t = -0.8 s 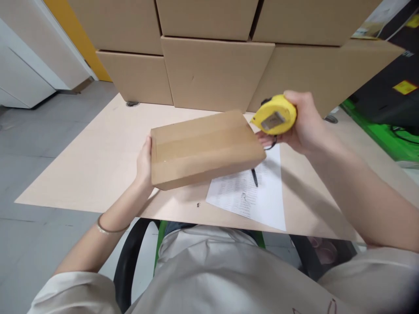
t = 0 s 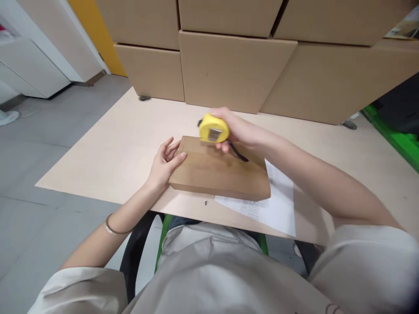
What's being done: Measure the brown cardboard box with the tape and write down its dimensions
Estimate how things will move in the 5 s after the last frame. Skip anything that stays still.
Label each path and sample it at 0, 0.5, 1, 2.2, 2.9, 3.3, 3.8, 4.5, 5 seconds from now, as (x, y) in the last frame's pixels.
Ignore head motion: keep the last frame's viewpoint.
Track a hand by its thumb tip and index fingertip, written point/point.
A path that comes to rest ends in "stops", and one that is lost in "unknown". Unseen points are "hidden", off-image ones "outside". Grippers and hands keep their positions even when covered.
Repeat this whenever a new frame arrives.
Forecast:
yellow tape measure: (214, 129) (191, 137) (282, 144) (283, 145) (236, 132) (234, 162) stops
black pen: (264, 173) (264, 173) (264, 173) (264, 173) (264, 173) (264, 173) (264, 173) (310, 157) (310, 157)
white printed paper sheet: (265, 197) (265, 197) (265, 197) (265, 197) (265, 197) (265, 197) (256, 171) stops
left hand: (187, 153)/(175, 138) (185, 152)/(170, 135) (184, 151)/(173, 136) (183, 152)/(166, 133) (186, 153)/(168, 135) (187, 151)/(181, 143) stops
right hand: (202, 104)/(207, 132) (172, 116)/(189, 140) (275, 131)/(277, 150) (274, 132)/(277, 151) (222, 134)/(230, 117) (252, 148)/(255, 137) (261, 163)/(264, 165) (268, 167)/(283, 166) (267, 168)/(281, 169)

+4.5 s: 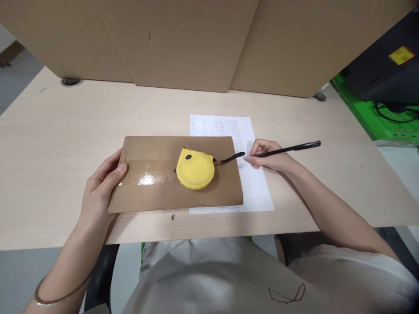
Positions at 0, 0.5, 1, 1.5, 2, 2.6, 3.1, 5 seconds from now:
small brown cardboard box: (177, 173) (176, 174) (176, 173) (177, 173) (176, 173) (176, 174) (177, 173) (160, 171)
yellow tape measure: (195, 168) (195, 168) (195, 168) (195, 168) (195, 168) (195, 168) (195, 168) (252, 112)
black pen: (283, 150) (284, 150) (285, 149) (283, 149) (285, 148) (286, 148) (287, 148) (237, 160)
left hand: (132, 161)/(128, 150) (131, 162)/(127, 150) (131, 163)/(127, 150) (131, 162)/(127, 149) (131, 163)/(126, 150) (129, 163)/(126, 150) (129, 163)/(125, 150) (76, 151)/(91, 165)
right hand: (240, 161)/(256, 157) (240, 162)/(254, 160) (240, 161)/(257, 160) (240, 162)/(256, 160) (241, 162)/(258, 160) (240, 161)/(258, 159) (242, 162)/(260, 160) (248, 99)/(235, 121)

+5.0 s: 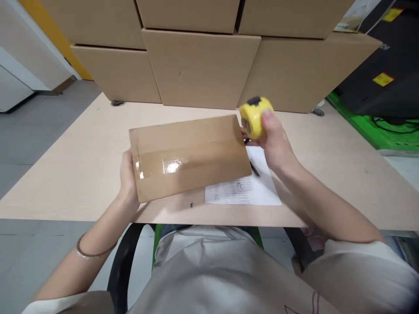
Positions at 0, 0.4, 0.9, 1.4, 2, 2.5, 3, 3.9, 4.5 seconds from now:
small brown cardboard box: (190, 157) (191, 150) (204, 154) (207, 160) (208, 160) (175, 159) (188, 164) (208, 172) (207, 169)
yellow tape measure: (255, 117) (231, 97) (226, 82) (215, 100) (234, 102) (250, 97) (248, 113) (194, 129) (242, 131)
left hand: (134, 143)/(140, 154) (191, 189)/(155, 135) (179, 137)/(171, 110) (193, 127)/(166, 103) (193, 128)/(177, 101) (167, 127)/(163, 111) unknown
right hand: (252, 108)/(244, 126) (248, 78)/(219, 97) (225, 49)/(216, 84) (200, 77)/(210, 102) (223, 78)/(226, 102) (254, 61)/(241, 95) (247, 89)/(240, 114) (178, 109)/(193, 127) (235, 117)/(242, 132)

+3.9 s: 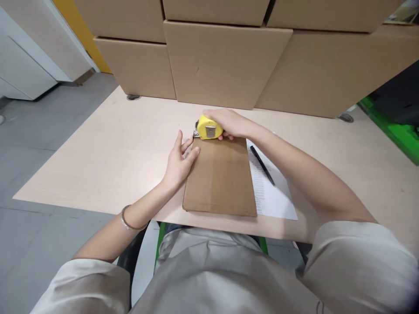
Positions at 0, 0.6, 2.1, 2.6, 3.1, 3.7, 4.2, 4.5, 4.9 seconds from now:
small brown cardboard box: (220, 174) (219, 170) (209, 155) (211, 171) (213, 176) (213, 171) stops
yellow tape measure: (209, 127) (261, 133) (278, 102) (279, 148) (166, 140) (279, 141) (276, 148) (276, 147) (236, 135)
right hand: (196, 106)/(209, 126) (256, 117)/(260, 134) (298, 74)/(271, 100) (282, 129)/(270, 149) (144, 119)/(171, 139) (274, 125)/(273, 143) (278, 130)/(273, 147) (277, 131)/(271, 148) (235, 116)/(247, 133)

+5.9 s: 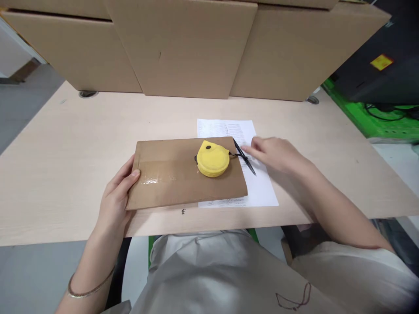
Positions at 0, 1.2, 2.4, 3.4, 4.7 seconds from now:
black pen: (244, 156) (282, 150) (284, 149) (286, 149) (240, 144)
right hand: (241, 147)/(253, 156) (244, 162)/(257, 162) (244, 161)/(261, 161) (245, 161)/(262, 161) (240, 151)/(249, 161)

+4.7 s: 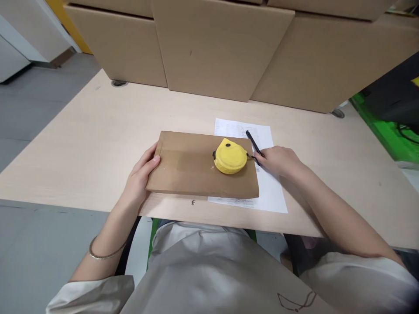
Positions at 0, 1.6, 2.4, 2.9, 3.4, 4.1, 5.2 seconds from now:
small brown cardboard box: (204, 164) (212, 149) (213, 154) (212, 152) (196, 148) (188, 149) (211, 165)
yellow tape measure: (230, 156) (240, 103) (211, 78) (252, 90) (269, 74) (304, 99) (193, 110)
left hand: (160, 154)/(161, 143) (209, 209)/(195, 169) (201, 116)/(186, 78) (200, 116)/(194, 80) (188, 116)/(185, 77) (177, 120)/(183, 109) (195, 125)/(176, 109)
right hand: (254, 153)/(262, 165) (246, 78)/(224, 98) (192, 54)/(205, 90) (246, 62)/(245, 92) (275, 42)/(255, 84) (309, 75)/(285, 102) (175, 83)/(192, 113)

